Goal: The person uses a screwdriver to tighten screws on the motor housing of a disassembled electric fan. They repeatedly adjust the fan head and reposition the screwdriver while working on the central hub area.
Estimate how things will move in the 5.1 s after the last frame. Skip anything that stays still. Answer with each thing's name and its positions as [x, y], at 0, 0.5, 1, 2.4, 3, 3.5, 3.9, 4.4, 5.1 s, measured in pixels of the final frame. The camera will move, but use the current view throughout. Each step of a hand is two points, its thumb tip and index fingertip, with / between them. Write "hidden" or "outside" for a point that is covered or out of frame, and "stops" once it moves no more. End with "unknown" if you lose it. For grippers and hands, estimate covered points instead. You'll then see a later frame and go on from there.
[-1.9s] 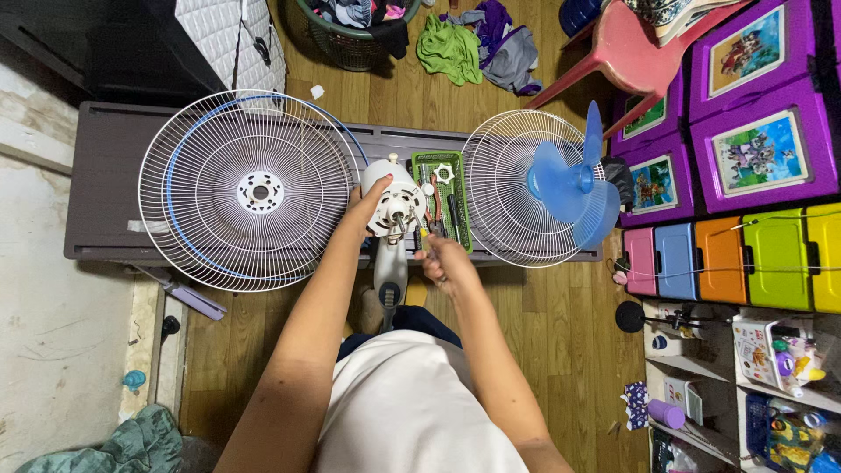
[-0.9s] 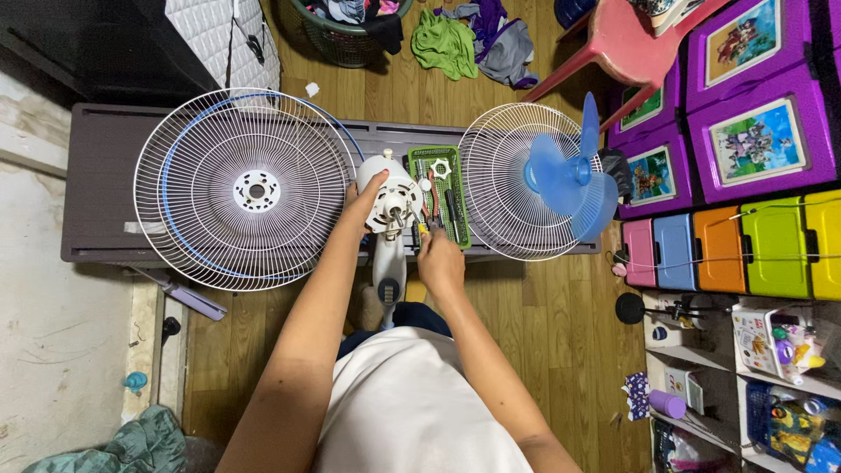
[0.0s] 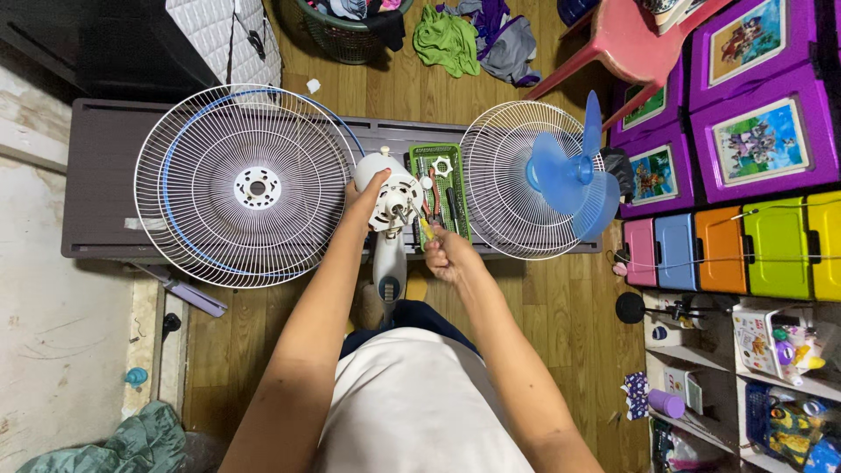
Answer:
left hand: [389, 171]/[378, 174] [389, 171]/[361, 178] [388, 173]/[359, 180] [386, 174]/[365, 178] [386, 175]/[357, 181] [386, 177]/[352, 183] [385, 175]/[357, 180] stops

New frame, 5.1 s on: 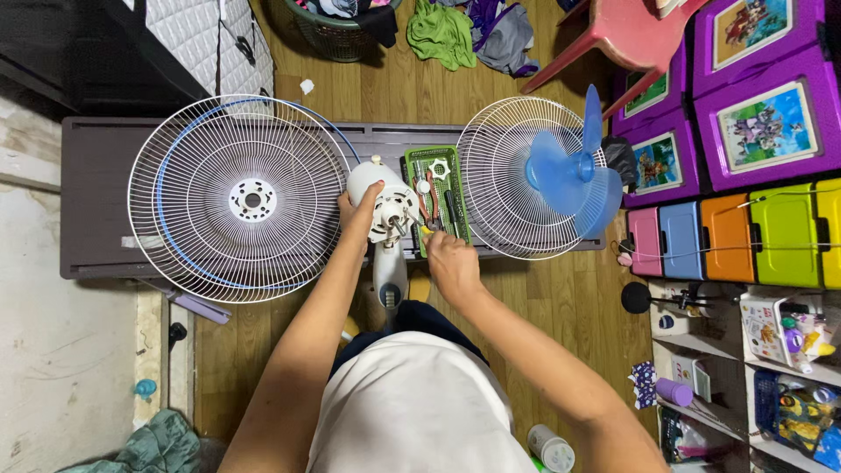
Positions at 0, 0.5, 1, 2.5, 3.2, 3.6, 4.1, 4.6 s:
left hand: [381, 185]/[356, 189] [385, 183]/[359, 185] [408, 254]/[418, 257] [415, 216]/[422, 218] [412, 216]/[419, 217] [413, 230]/[426, 221] [416, 223]/[429, 219] [422, 224]/[429, 223]
right hand: [426, 240]/[441, 244] [435, 240]/[439, 245] [431, 241]/[439, 243] [439, 249]/[444, 242] [449, 257]/[450, 252] [432, 253]/[435, 269] [435, 253]/[444, 247] [438, 252]/[442, 237]

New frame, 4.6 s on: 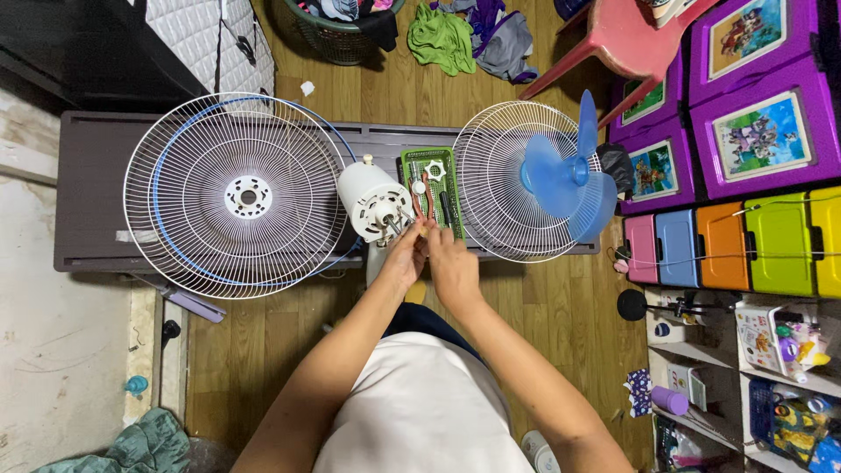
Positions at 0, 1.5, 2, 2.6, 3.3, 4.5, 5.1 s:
yellow-handled screwdriver: [422, 234] [420, 230] [431, 241] [455, 216] [428, 203] [385, 210] [374, 208]
left hand: [418, 220]/[425, 220] [375, 174]/[348, 186] [372, 173]/[368, 182] [340, 174]/[362, 190] [361, 198]/[371, 199] [361, 185]/[382, 195] [364, 184]/[385, 194]
right hand: [433, 248]/[438, 233] [423, 239]/[433, 234] [446, 242]/[432, 251] [446, 224]/[454, 230] [428, 214]/[431, 204] [389, 223]/[392, 212] [379, 219]/[383, 209]

